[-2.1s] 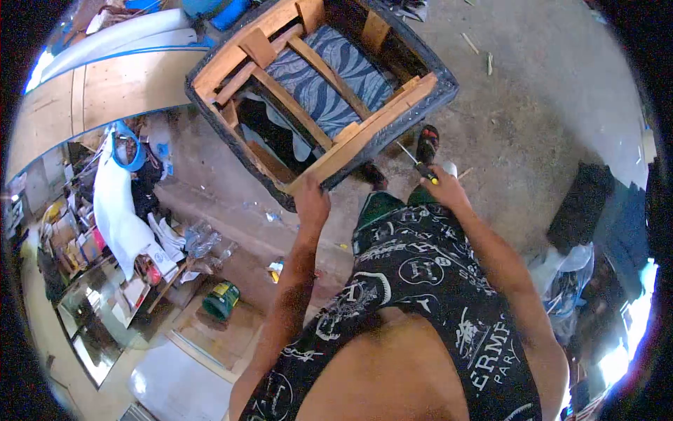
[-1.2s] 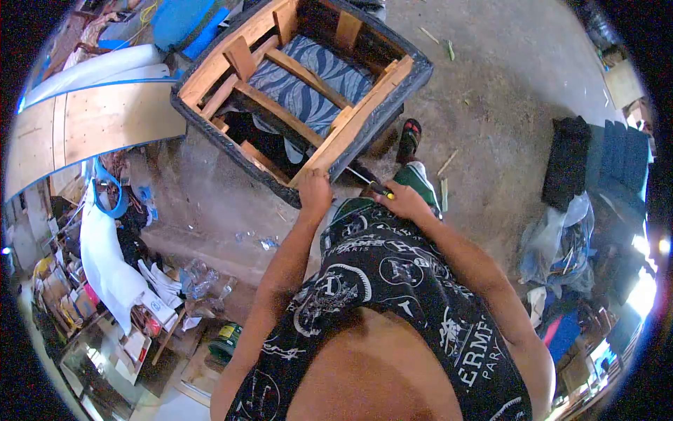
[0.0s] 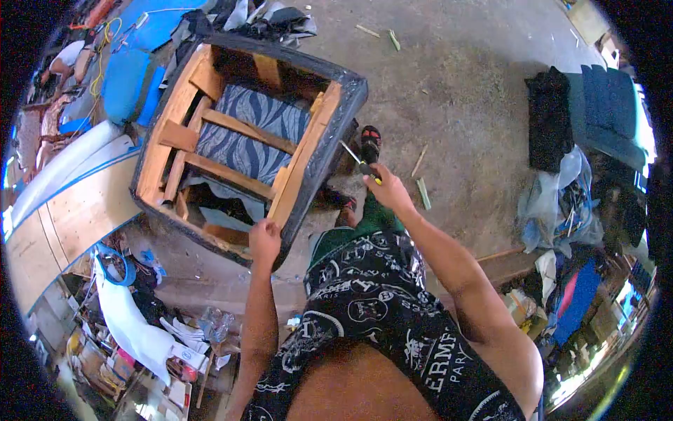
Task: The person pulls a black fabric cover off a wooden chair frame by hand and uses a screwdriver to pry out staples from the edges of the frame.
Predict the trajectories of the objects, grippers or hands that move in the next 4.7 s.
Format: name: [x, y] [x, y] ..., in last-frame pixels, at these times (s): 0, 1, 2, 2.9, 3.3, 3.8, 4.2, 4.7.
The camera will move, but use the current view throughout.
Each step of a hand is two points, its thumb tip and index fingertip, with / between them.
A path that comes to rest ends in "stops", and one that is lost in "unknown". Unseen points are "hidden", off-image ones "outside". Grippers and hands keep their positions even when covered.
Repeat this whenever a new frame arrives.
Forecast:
wooden chair frame with black fabric cover: [246, 149] [261, 111] stops
black and yellow screwdriver: [362, 164] [375, 99] [375, 99] [376, 100] [375, 102] [380, 103] [379, 87] [375, 78]
left hand: [277, 225]/[272, 223] [314, 116]/[306, 125] [315, 115]/[309, 124] [322, 120]/[307, 124] [329, 129]/[307, 123] stops
right hand: [365, 177]/[372, 164] [381, 110]/[379, 95] [381, 113]/[377, 95] [383, 113]/[378, 99] [381, 114]/[377, 99] [389, 114]/[383, 99] [393, 95]/[381, 84] [394, 85]/[380, 82]

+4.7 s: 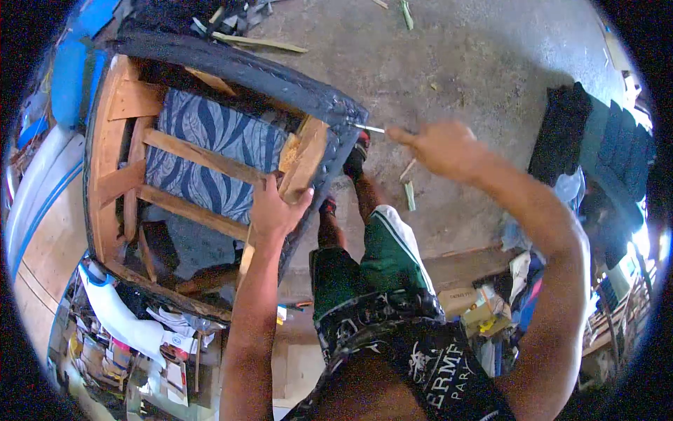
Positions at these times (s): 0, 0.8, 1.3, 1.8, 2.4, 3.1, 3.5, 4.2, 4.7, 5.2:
wooden chair frame with black fabric cover: [208, 168] [206, 167] [206, 165] [208, 165] [206, 167] [200, 171] [199, 172] [199, 177] stops
black and yellow screwdriver: [387, 132] [393, 126] [394, 123] [391, 121] [393, 130] [377, 138] [382, 149] [378, 153] [376, 139] [379, 150]
right hand: [416, 155]/[393, 137] [415, 137]/[397, 122] [413, 133]/[395, 120] [400, 129]/[386, 113] [411, 144]/[395, 120] [398, 155]/[379, 140] [397, 168]/[386, 148] [393, 171]/[383, 149] [389, 153]/[374, 141] [392, 174]/[380, 152]

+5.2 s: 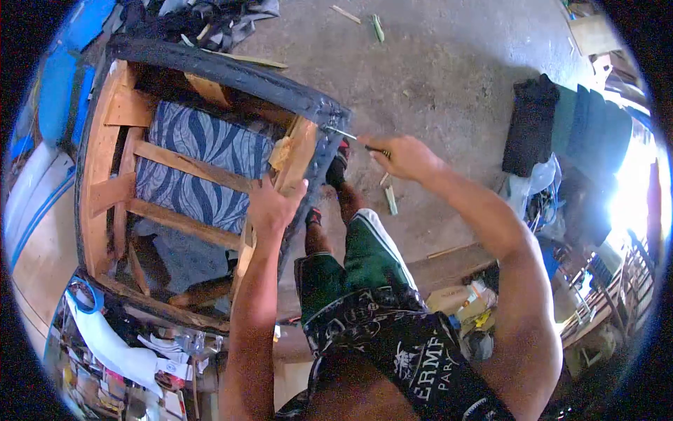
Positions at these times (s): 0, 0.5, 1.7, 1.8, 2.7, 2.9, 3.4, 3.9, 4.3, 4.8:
black and yellow screwdriver: [364, 143] [364, 143] [355, 151] [352, 151] [349, 151] [359, 147] [343, 155] [358, 146] [358, 143] [354, 152]
right hand: [378, 163]/[365, 145] [378, 156]/[364, 138] [361, 168]/[356, 148] [358, 168]/[354, 148] [357, 176]/[354, 153] [372, 161]/[361, 141] [346, 175]/[344, 153] [368, 159]/[355, 139] [365, 152]/[353, 133] [355, 168]/[359, 151]

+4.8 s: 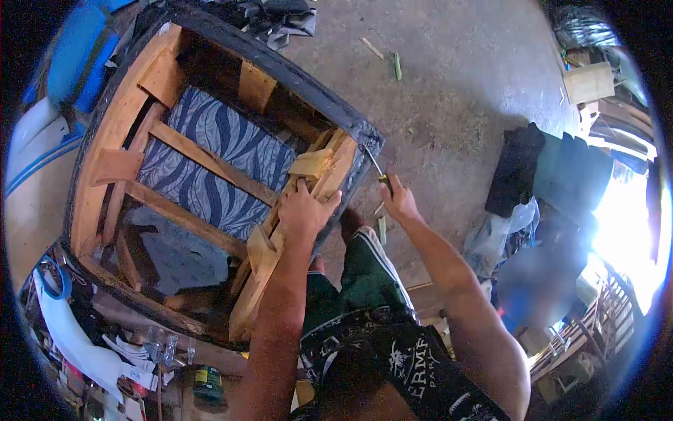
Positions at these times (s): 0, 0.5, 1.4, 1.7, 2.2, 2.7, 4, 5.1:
wooden chair frame with black fabric cover: [213, 176] [231, 166] [227, 165] [219, 166] [230, 167] [241, 164] [239, 157] [261, 148]
black and yellow screwdriver: [381, 175] [386, 173] [398, 154] [379, 175] [378, 172] [406, 176] [405, 138] [391, 141]
right hand: [380, 188]/[384, 174] [394, 189]/[393, 168] [409, 166]/[393, 153] [379, 195]/[378, 175] [379, 190]/[380, 169] [411, 192]/[409, 172] [418, 143]/[403, 140] [405, 144]/[391, 139]

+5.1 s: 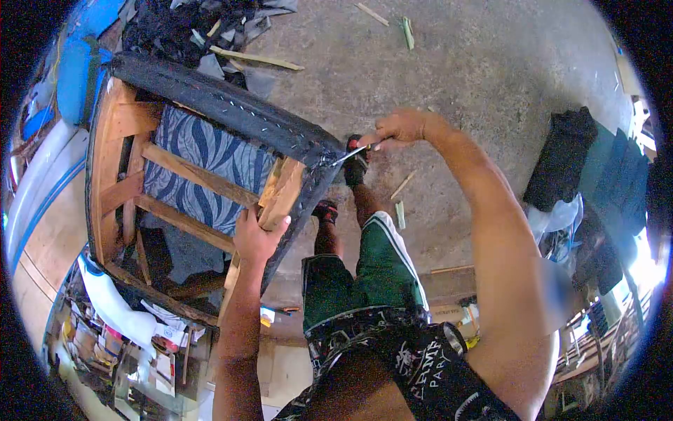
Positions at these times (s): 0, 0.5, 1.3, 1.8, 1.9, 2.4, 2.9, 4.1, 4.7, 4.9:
wooden chair frame with black fabric cover: [204, 186] [199, 189] [191, 194] [186, 197] [184, 196] [186, 203] [188, 209] [182, 213] stops
black and yellow screwdriver: [364, 148] [370, 165] [364, 185] [358, 171] [358, 188] [356, 189] [366, 203] [337, 212] [338, 217] [338, 217]
right hand: [382, 152]/[364, 145] [384, 177]/[366, 162] [378, 204]/[365, 182] [371, 193]/[358, 179] [369, 205]/[358, 181] [357, 206]/[354, 184] [358, 220]/[367, 195] [344, 231]/[346, 206] [343, 238]/[338, 213] [344, 236]/[342, 211]

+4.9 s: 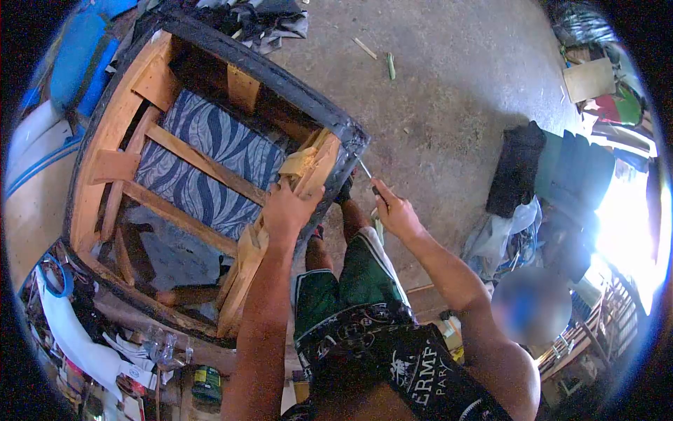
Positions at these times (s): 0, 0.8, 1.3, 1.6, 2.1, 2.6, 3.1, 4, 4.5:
wooden chair frame with black fabric cover: [205, 177] [198, 176] [210, 177] [218, 174] [225, 167] [230, 161] [231, 160] [225, 165] [219, 171]
black and yellow screwdriver: [373, 182] [370, 180] [381, 179] [385, 184] [387, 162] [382, 158] [371, 164] [373, 164] [375, 189]
right hand: [379, 199]/[376, 176] [375, 204]/[373, 185] [387, 201]/[391, 172] [392, 199]/[390, 174] [406, 178]/[386, 163] [397, 170]/[382, 159] [381, 178]/[369, 163] [382, 173]/[371, 160] [383, 207]/[378, 183]

